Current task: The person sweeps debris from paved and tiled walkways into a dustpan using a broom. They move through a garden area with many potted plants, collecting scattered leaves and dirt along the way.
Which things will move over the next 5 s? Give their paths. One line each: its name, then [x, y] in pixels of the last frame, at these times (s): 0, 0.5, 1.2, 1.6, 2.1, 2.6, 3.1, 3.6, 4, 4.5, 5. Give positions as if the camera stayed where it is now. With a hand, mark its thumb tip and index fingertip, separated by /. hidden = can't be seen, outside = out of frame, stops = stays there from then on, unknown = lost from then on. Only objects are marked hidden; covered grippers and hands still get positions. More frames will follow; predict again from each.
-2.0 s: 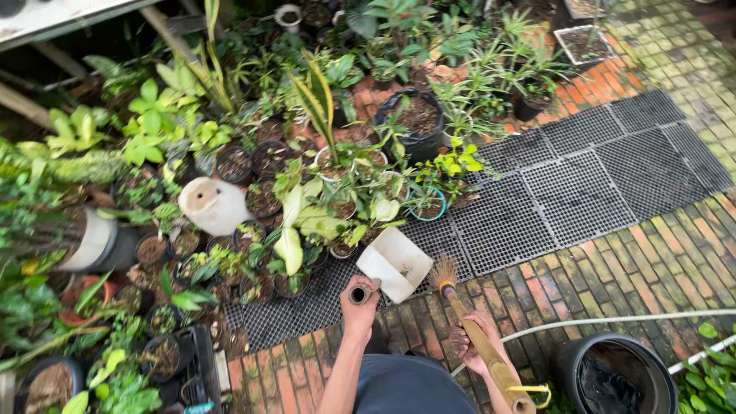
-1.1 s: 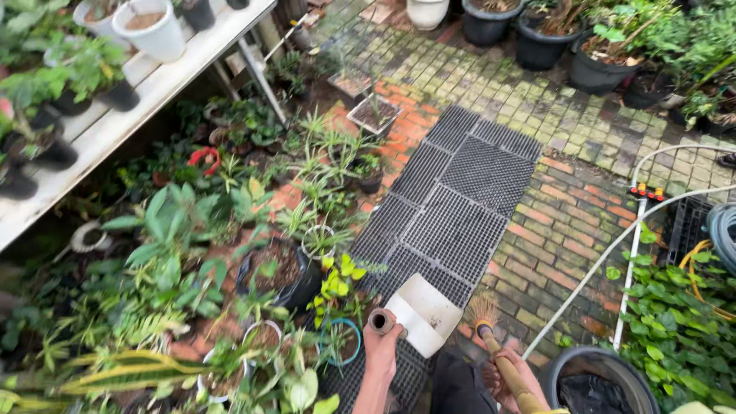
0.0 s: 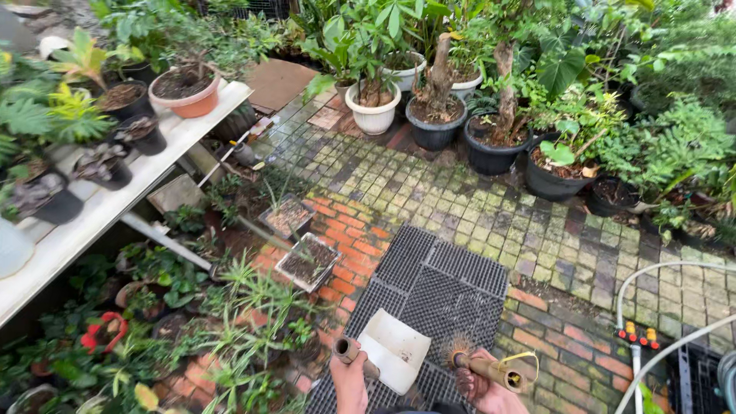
white dustpan with long handle: [390, 352] [413, 234] [397, 151] [371, 119] [334, 88] [295, 62] [275, 27] [271, 7] outside [247, 0] [237, 19]
straw broom with bamboo handle: [483, 367] [477, 234] [449, 135] [415, 99] [362, 70] [325, 44] [306, 25] [299, 12] [298, 13] [282, 8] [257, 2]
left hand: [366, 355]/[356, 348] [387, 238]/[378, 232] [376, 157]/[363, 155] [356, 123]/[349, 122] [323, 93]/[316, 93] [293, 70]/[288, 69] [276, 32]/[272, 29] [273, 11]/[270, 9] [265, 2]/[262, 0] [248, 3]/[245, 4] [243, 17]/[241, 18]
right hand: [475, 353]/[471, 370] [476, 225]/[471, 235] [443, 129]/[439, 135] [408, 97]/[405, 102] [358, 69]/[358, 72] [321, 44]/[322, 46] [300, 25]/[300, 27] [293, 12]/[294, 14] [292, 13]/[293, 14] [277, 10]/[278, 12] [257, 4]/[260, 3]

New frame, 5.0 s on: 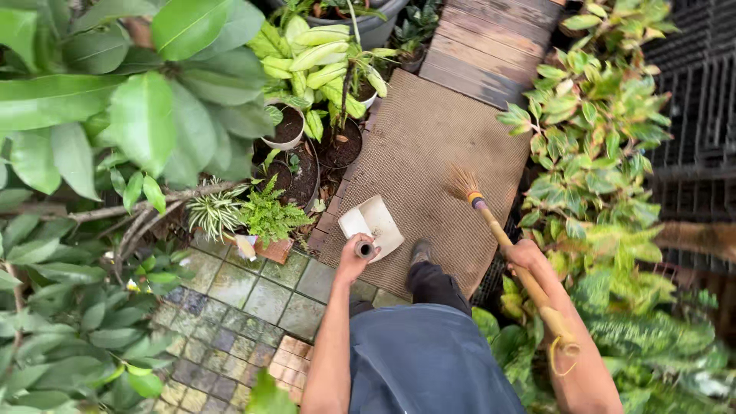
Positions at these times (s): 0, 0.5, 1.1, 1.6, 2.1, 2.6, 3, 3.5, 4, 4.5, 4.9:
white dustpan with long handle: [369, 228] [383, 213] [372, 227] [359, 245] [340, 306] [352, 392] [403, 407] outside outside [464, 412] [456, 377]
straw broom with bamboo handle: [509, 251] [496, 205] [492, 254] [464, 268] [461, 251] [391, 246] [381, 258] [444, 303] [432, 296] [479, 283] [490, 240]
left hand: [381, 250]/[371, 245] [388, 243]/[385, 239] [384, 247]/[380, 244] [386, 257]/[379, 256] [356, 342]/[347, 348] [400, 391]/[393, 400] [454, 408]/outside [475, 408]/outside [487, 408]/outside [498, 402]/[499, 413] [476, 379]/[477, 389]
right hand: [499, 252]/[506, 262] [494, 216]/[493, 217] [504, 267]/[495, 260] [468, 279]/[468, 275] [479, 262]/[464, 249] [408, 246]/[386, 244] [392, 256]/[377, 257] [459, 290]/[436, 296] [448, 291]/[431, 293] [497, 280]/[479, 281] [512, 241]/[509, 235]

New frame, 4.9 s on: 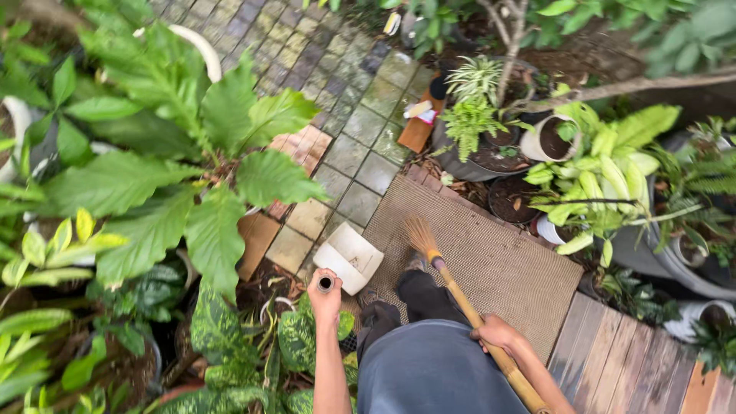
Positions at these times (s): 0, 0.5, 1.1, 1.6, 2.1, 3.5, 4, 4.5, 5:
white dustpan with long handle: [345, 260] [424, 241] [515, 251] [540, 242] [538, 240] [538, 257] [537, 256] [535, 254] [539, 249]
straw broom with bamboo handle: [469, 313] [499, 342] [583, 368] [588, 322] [595, 337] [601, 352] [603, 363] [582, 354] [619, 339]
left hand: [340, 280]/[334, 278] [410, 267]/[409, 260] [481, 252]/[481, 245] [504, 244]/[506, 239] [502, 247]/[505, 242] [509, 270]/[513, 262] [508, 265]/[511, 257] [510, 261]/[512, 254] [508, 268]/[510, 261]
right hand: [470, 334]/[474, 333] [491, 348]/[494, 353] [576, 380]/[577, 379] [586, 332]/[583, 332] [590, 350]/[588, 351] [594, 359]/[596, 357] [602, 379]/[597, 373] [580, 362]/[580, 361] [612, 346]/[611, 344]

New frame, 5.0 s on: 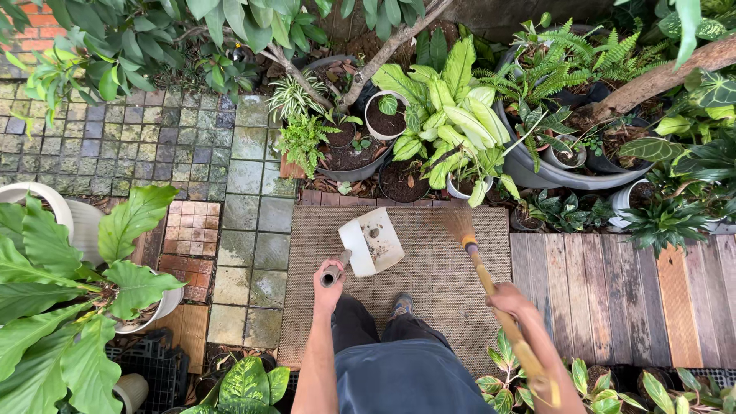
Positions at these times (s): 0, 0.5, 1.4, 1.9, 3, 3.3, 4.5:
white dustpan with long handle: [368, 244] [356, 224] [421, 219] [566, 268] outside outside outside
straw broom with bamboo handle: [491, 291] [428, 299] [455, 330] [557, 375] outside outside outside
left hand: [346, 276]/[340, 270] [331, 259]/[326, 252] [421, 243]/[421, 235] [550, 276]/[554, 269] outside outside outside
right hand: [484, 302]/[489, 298] [424, 309]/[426, 296] [452, 318]/[449, 320] [559, 357]/[552, 362] outside outside outside

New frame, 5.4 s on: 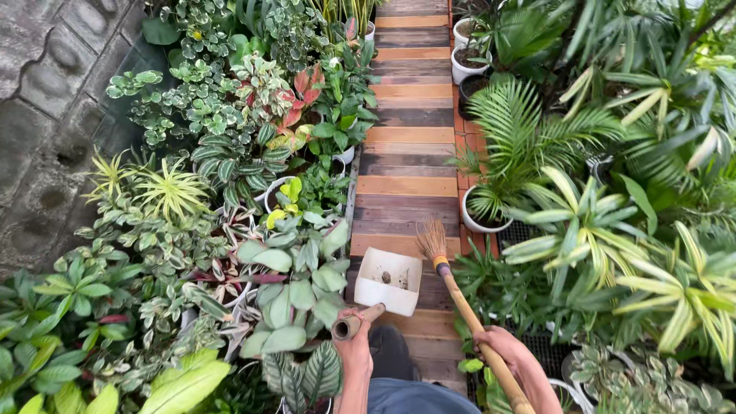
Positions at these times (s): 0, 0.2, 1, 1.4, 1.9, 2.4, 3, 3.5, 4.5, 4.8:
white dustpan with long handle: [386, 285] [383, 233] [383, 84] [394, 33] outside outside outside outside outside outside
straw broom with bamboo handle: [474, 325] [469, 268] [448, 120] [450, 65] [440, 15] outside outside outside outside outside
left hand: [371, 323]/[359, 319] [369, 262]/[358, 259] [375, 95]/[367, 90] [386, 44]/[381, 39] outside outside outside outside outside outside
right hand: [472, 337]/[472, 341] [466, 277]/[468, 281] [443, 122]/[444, 127] [447, 68]/[448, 72] [438, 18]/[439, 21] outside outside outside outside outside

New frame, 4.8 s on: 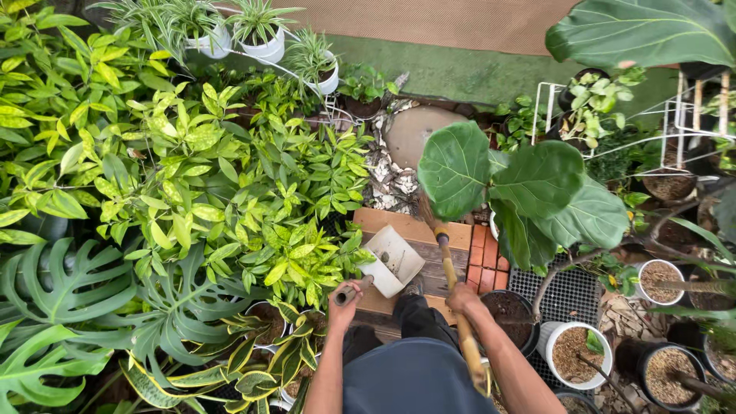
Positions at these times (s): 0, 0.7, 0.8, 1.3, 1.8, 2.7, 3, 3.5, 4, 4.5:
white dustpan with long handle: [388, 263] [387, 253] [384, 251] [379, 261] [375, 271] [361, 293] [356, 274] [361, 267] [370, 266] [368, 277]
straw broom with bamboo handle: [455, 293] [473, 289] [463, 287] [437, 337] [422, 335] [416, 331] [433, 317] [421, 295] [436, 249] [450, 283]
left hand: [364, 294]/[359, 291] [372, 285]/[369, 279] [372, 287]/[369, 278] [358, 299]/[355, 293] [354, 301]/[352, 296] [337, 299]/[331, 294] [337, 283]/[332, 278] [346, 288]/[341, 283] [370, 297]/[363, 296] [379, 303]/[372, 304]
right hand: [447, 299]/[452, 298] [465, 294]/[473, 289] [455, 291]/[461, 290] [438, 349]/[437, 340] [418, 351]/[424, 341] [415, 341]/[415, 328] [430, 331]/[432, 316] [420, 306]/[421, 294] [433, 263]/[433, 255] [461, 296]/[450, 285]

